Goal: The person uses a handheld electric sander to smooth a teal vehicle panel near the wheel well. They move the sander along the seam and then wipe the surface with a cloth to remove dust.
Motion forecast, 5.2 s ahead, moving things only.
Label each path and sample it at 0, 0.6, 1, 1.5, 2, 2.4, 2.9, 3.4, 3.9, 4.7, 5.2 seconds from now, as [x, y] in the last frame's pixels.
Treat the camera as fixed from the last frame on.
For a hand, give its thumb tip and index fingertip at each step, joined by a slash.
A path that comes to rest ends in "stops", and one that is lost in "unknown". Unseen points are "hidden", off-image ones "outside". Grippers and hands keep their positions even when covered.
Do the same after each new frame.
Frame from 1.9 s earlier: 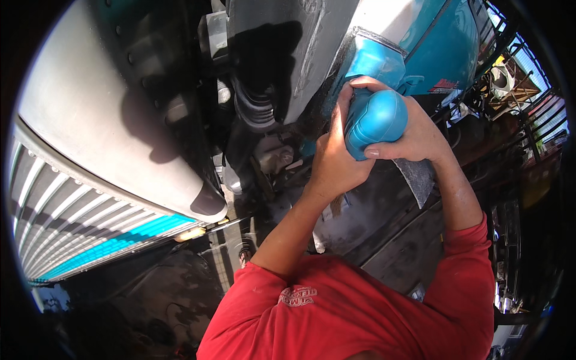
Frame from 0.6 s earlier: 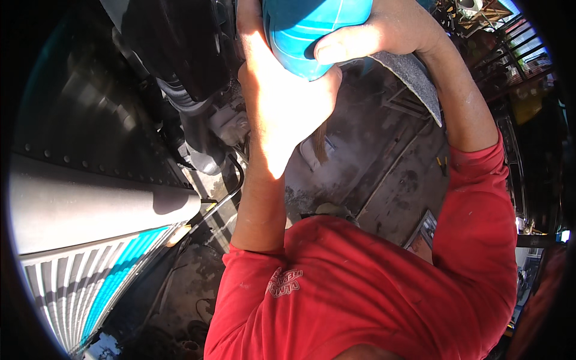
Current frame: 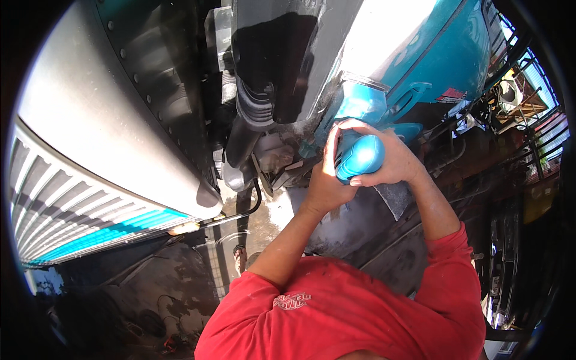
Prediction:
teal electric sander: [361, 135] [462, 50] [436, 73] [387, 104] [352, 136] [351, 133] [349, 141] [418, 66] [412, 93] [372, 200] [420, 260]
dark gray sandpaper sheet: [394, 197] [498, 145] [476, 161] [437, 180] [400, 196] [396, 199] [391, 200] [484, 152] [455, 166] [354, 291] [346, 326]
left hand: [362, 174]/[333, 123] [441, 108]/[388, 5] [425, 126]/[383, 38] [390, 153]/[357, 88] [360, 176]/[324, 126] [357, 175]/[326, 125] [358, 174]/[327, 125] [430, 125]/[386, 34] [409, 144]/[373, 65] [349, 232]/[355, 188] [392, 261]/[403, 247]
right hand: [355, 182]/[344, 125] [476, 95]/[440, 26] [441, 127]/[417, 53] [387, 155]/[370, 97] [357, 183]/[338, 129] [349, 181]/[334, 126] [351, 187]/[335, 130] [437, 124]/[408, 50] [419, 153]/[390, 72] [364, 269]/[356, 260] [357, 323]/[353, 324]

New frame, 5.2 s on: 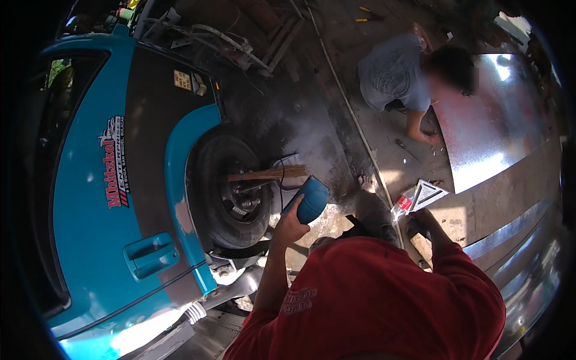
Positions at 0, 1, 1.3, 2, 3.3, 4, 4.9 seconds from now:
teal electric sander: [308, 200] [282, 61] [277, 36] [304, 10] [314, 15] [314, 15] hidden
dark gray sandpaper sheet: [405, 227] [380, 123] [384, 103] hidden outside outside [342, 2]
left hand: [305, 227]/[299, 194] [279, 79]/[279, 77] [276, 43]/[275, 42] [303, 11]/[300, 13] outside outside outside/[372, 3]
right hand: [409, 211]/[410, 213] [381, 105]/[382, 117] [385, 81]/[384, 93] [344, 49]/[340, 58] outside outside [338, 5]/[363, 17]

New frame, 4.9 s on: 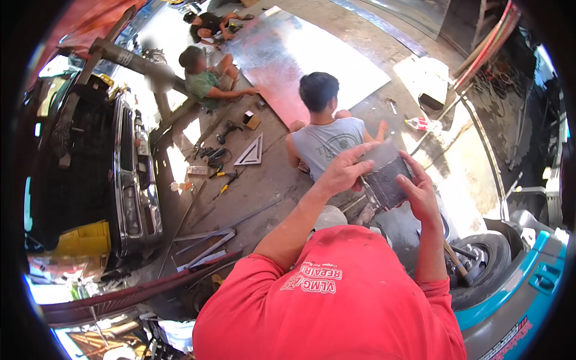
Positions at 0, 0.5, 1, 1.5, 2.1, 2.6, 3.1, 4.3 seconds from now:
dark gray sandpaper sheet: [386, 178] [395, 201] [427, 196] [470, 192] [493, 157] [524, 131] [553, 166] hidden
left hand: [370, 165]/[378, 148] [381, 176]/[389, 165] [419, 172]/[427, 163] [468, 171]/[473, 167] [493, 139]/[495, 142] [531, 125]/[526, 128] [557, 165]/[554, 171] unknown
right hand: [401, 178]/[405, 153] [404, 209]/[407, 197] [438, 199]/[434, 192] [476, 193]/[473, 186] [497, 158]/[495, 154] [525, 135]/[523, 131] unknown

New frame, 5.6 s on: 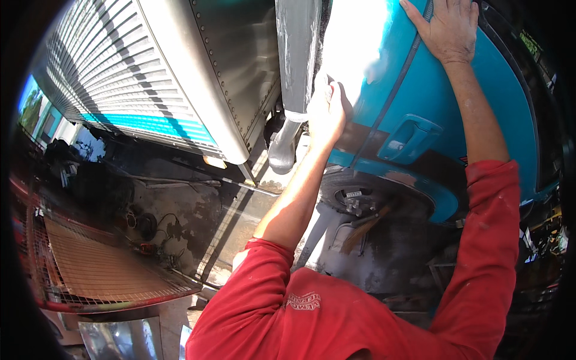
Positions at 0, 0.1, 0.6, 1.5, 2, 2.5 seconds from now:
dark gray sandpaper sheet: [331, 86] [345, 59] [334, 82] [339, 92] [340, 75] [342, 88]
left hand: [336, 70]/[324, 58] [343, 66]/[329, 49] [346, 86]/[338, 80] [348, 77]/[337, 71] [340, 76]/[328, 57] [341, 75]/[327, 57]

